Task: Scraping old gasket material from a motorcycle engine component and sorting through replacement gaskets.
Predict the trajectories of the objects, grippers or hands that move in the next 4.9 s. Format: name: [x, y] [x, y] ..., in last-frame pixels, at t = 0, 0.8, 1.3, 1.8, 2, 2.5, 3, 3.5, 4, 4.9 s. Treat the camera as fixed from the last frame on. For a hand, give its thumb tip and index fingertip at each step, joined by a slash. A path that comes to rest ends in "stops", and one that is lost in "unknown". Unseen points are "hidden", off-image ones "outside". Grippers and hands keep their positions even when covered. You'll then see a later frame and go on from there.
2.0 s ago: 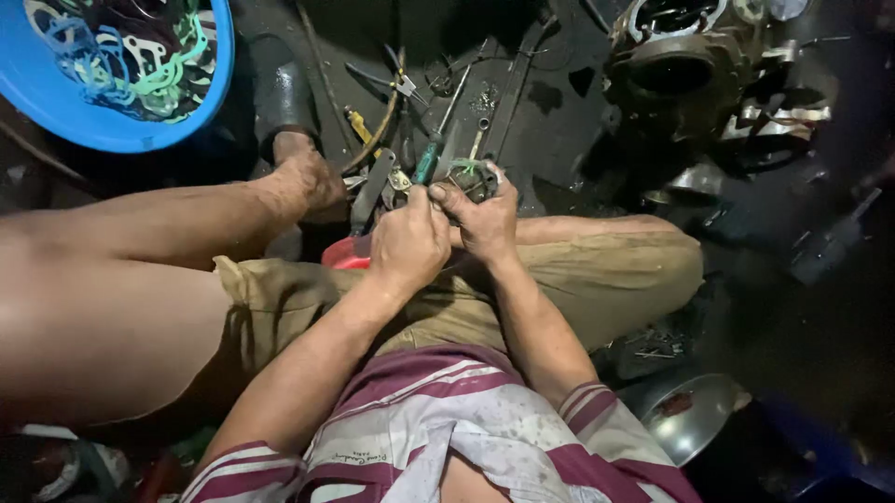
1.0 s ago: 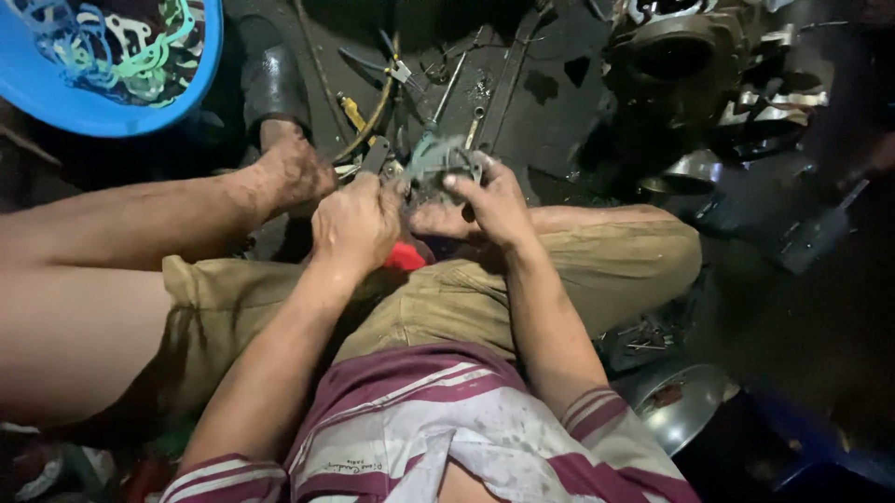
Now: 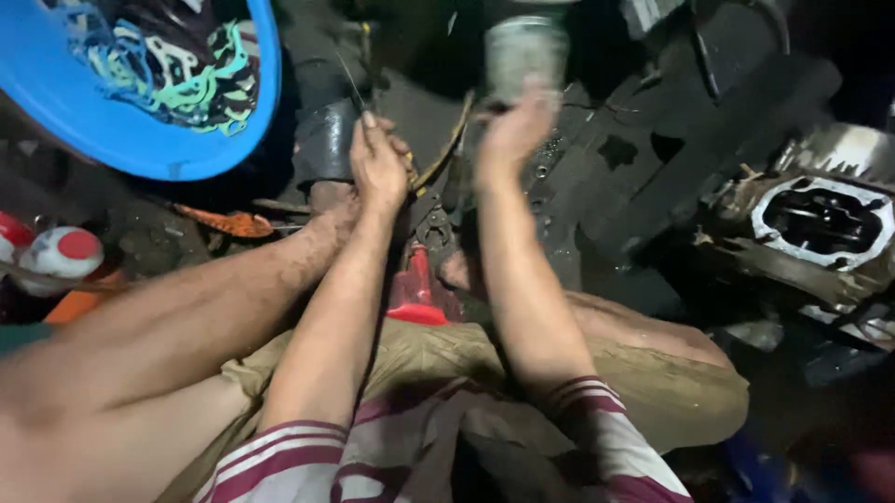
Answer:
small metal engine cover: [524, 59] [520, 173] [439, 130] [425, 133] [418, 123] stops
steel scraping knife: [355, 92] hidden hidden [430, 150] [428, 137] [425, 131] [424, 128] [425, 120] [423, 113] [411, 105]
left hand: [366, 114]/[392, 127] [319, 72]/[353, 83] [363, 195]/[357, 190] [403, 165]/[392, 172] [404, 161]/[393, 170] [408, 146]/[385, 158] [409, 144]/[385, 162] [413, 139]/[389, 162] [415, 131]/[396, 155] [405, 118]/[386, 144]
right hand: [539, 82]/[523, 81] [539, 191]/[575, 145] [449, 139]/[466, 120] [442, 143]/[438, 135] [427, 140]/[432, 154] [433, 133]/[435, 146] [434, 130]/[440, 142] [429, 123]/[429, 129] [429, 116]/[432, 127] [424, 118]/[428, 125]

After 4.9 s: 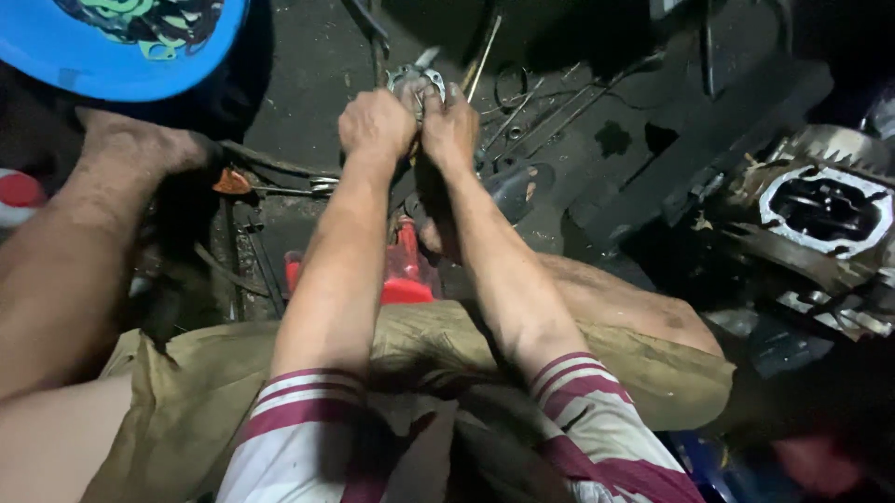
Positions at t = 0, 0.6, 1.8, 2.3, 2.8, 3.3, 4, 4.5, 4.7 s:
steel scraping knife: [417, 70] [428, 102] [432, 93] [421, 93] [421, 91] [420, 92] [425, 95] [420, 94] [420, 84]
left hand: [410, 83]/[385, 111] [402, 114]/[381, 121] [415, 108]/[383, 123] [408, 108]/[377, 135] [405, 110]/[375, 129] [406, 106]/[372, 129] [411, 108]/[379, 128] [407, 108]/[375, 122] [404, 99]/[377, 121]
right hand: [430, 85]/[432, 94] [437, 104]/[436, 100] [433, 103]/[428, 105] [428, 95]/[429, 88] stops

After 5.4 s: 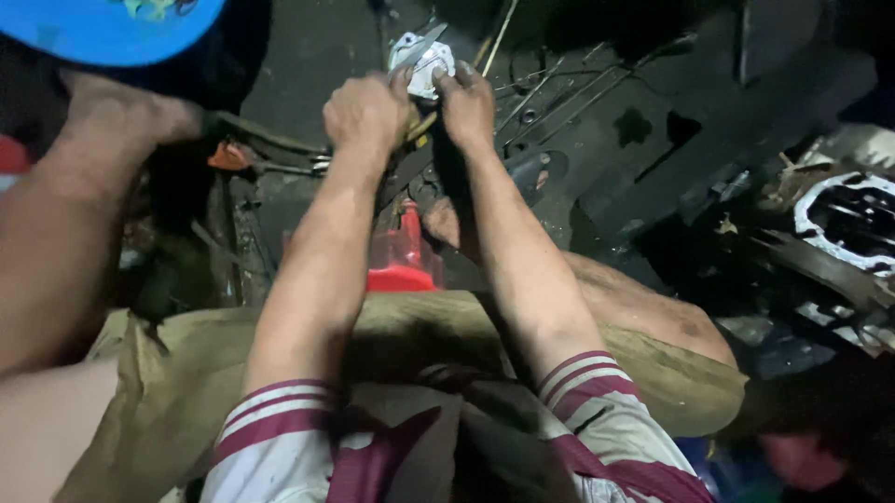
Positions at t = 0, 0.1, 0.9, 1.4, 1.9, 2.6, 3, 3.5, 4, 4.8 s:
small metal engine cover: [422, 66] [425, 62] [443, 77] [435, 74] [431, 68] [433, 75] [428, 71] stops
steel scraping knife: [418, 52] [428, 75] [445, 72] [442, 68] [436, 59] [424, 43] [432, 73] [432, 48] [440, 61] [434, 65]
left hand: [407, 70]/[384, 100] [416, 79]/[390, 113] [424, 85]/[396, 101] [422, 86]/[396, 111] [422, 75]/[395, 114] [403, 57]/[385, 92] [409, 81]/[392, 101] [419, 71]/[391, 99] [423, 80]/[398, 105] [417, 85]/[392, 105]
right hand: [440, 70]/[439, 69] [443, 69]/[436, 63] [451, 85]/[453, 86] [449, 77]/[449, 66] [445, 73]/[441, 64] [444, 76]/[451, 63] [449, 71]/[449, 70] [443, 70]/[447, 70] stops

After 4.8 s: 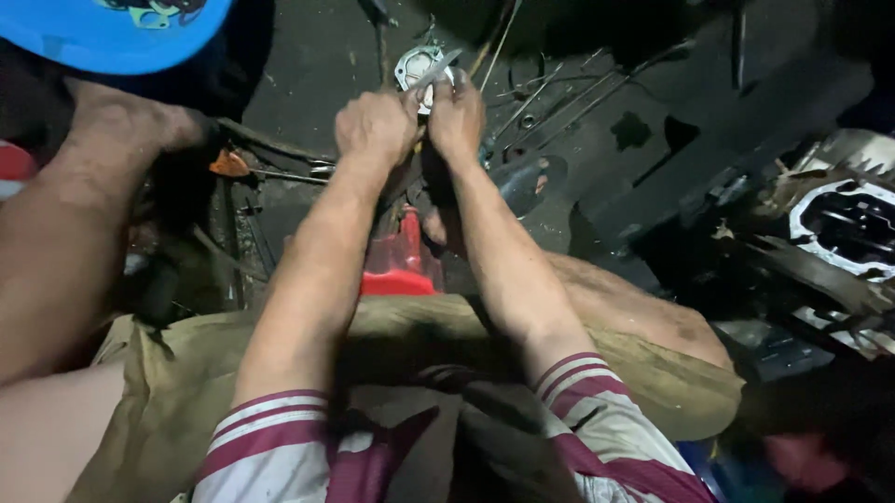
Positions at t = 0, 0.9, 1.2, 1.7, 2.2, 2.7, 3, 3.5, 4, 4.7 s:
steel scraping knife: [434, 73] [403, 46] [422, 86] [421, 70] [426, 84] [437, 85] [437, 91] [431, 71] [430, 81] [436, 76]
left hand: [416, 92]/[392, 111] [382, 71]/[373, 95] [398, 108]/[380, 118] [406, 92]/[386, 117] [397, 103]/[383, 118] [414, 105]/[392, 118] [412, 100]/[395, 125] [413, 93]/[393, 113] stops
right hand: [441, 78]/[442, 73] [440, 89]/[440, 86] [434, 88]/[435, 90] [431, 89]/[430, 86] [441, 90]/[458, 76] [440, 91]/[439, 80] stops

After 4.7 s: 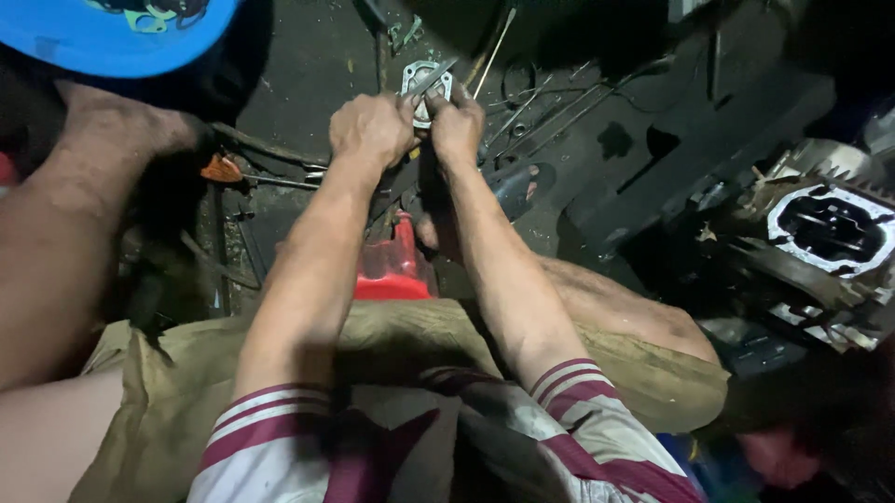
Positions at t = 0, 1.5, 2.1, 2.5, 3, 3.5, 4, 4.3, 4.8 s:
small metal engine cover: [425, 91] [421, 87] [426, 87] [429, 88] [426, 88] [471, 107] [494, 302] [479, 298] [491, 323]
steel scraping knife: [429, 81] [415, 83] [382, 83] [411, 93] [400, 86] [410, 74] [463, 301] [491, 324] [508, 329]
left hand: [412, 101]/[392, 118] [401, 114]/[392, 133] [383, 96]/[379, 113] [390, 112]/[375, 129] [391, 102]/[377, 123] [437, 111]/[437, 102] [432, 325]/[397, 307] [448, 345]/[419, 314] [470, 358]/[436, 315]
right hand: [432, 98]/[431, 78] [424, 85]/[436, 77] [433, 84]/[444, 73] [448, 71]/[457, 65] [450, 68]/[448, 75] [481, 127]/[478, 110] [483, 308]/[489, 282] [484, 307]/[482, 269] [496, 335]/[503, 283]

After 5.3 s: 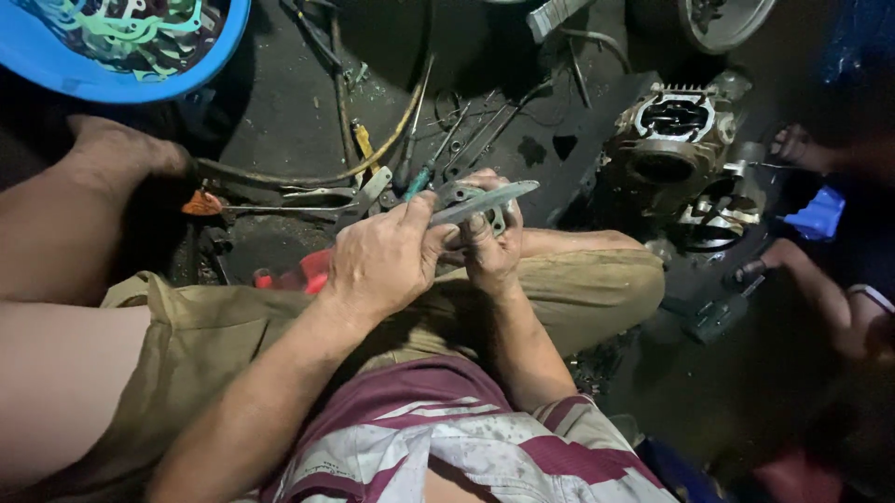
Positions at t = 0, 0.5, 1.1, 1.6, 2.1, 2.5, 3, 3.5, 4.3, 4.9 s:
small metal engine cover: [470, 212] [471, 212] [453, 191] [450, 195] [456, 199] [461, 203] [459, 203] [460, 202] [460, 210] [475, 214]
steel scraping knife: [480, 203] [482, 198] [457, 184] [439, 173] [444, 172] [456, 170] [448, 169] [443, 173] [433, 189] [472, 198]
left hand: [450, 230]/[430, 202] [453, 227]/[437, 191] [397, 211]/[397, 204] [419, 213]/[405, 186] [421, 210]/[414, 156] [425, 217]/[422, 158] [422, 222]/[418, 164] [422, 220]/[416, 158] [413, 225]/[416, 166] [447, 231]/[438, 183]
right hand: [474, 214]/[468, 182] [468, 210]/[470, 187] [450, 182]/[459, 166] [427, 189]/[447, 174] [427, 190]/[446, 179] [428, 196]/[445, 186] [421, 199]/[437, 185] [427, 194]/[448, 178] [433, 204]/[447, 181] [473, 217]/[479, 179]

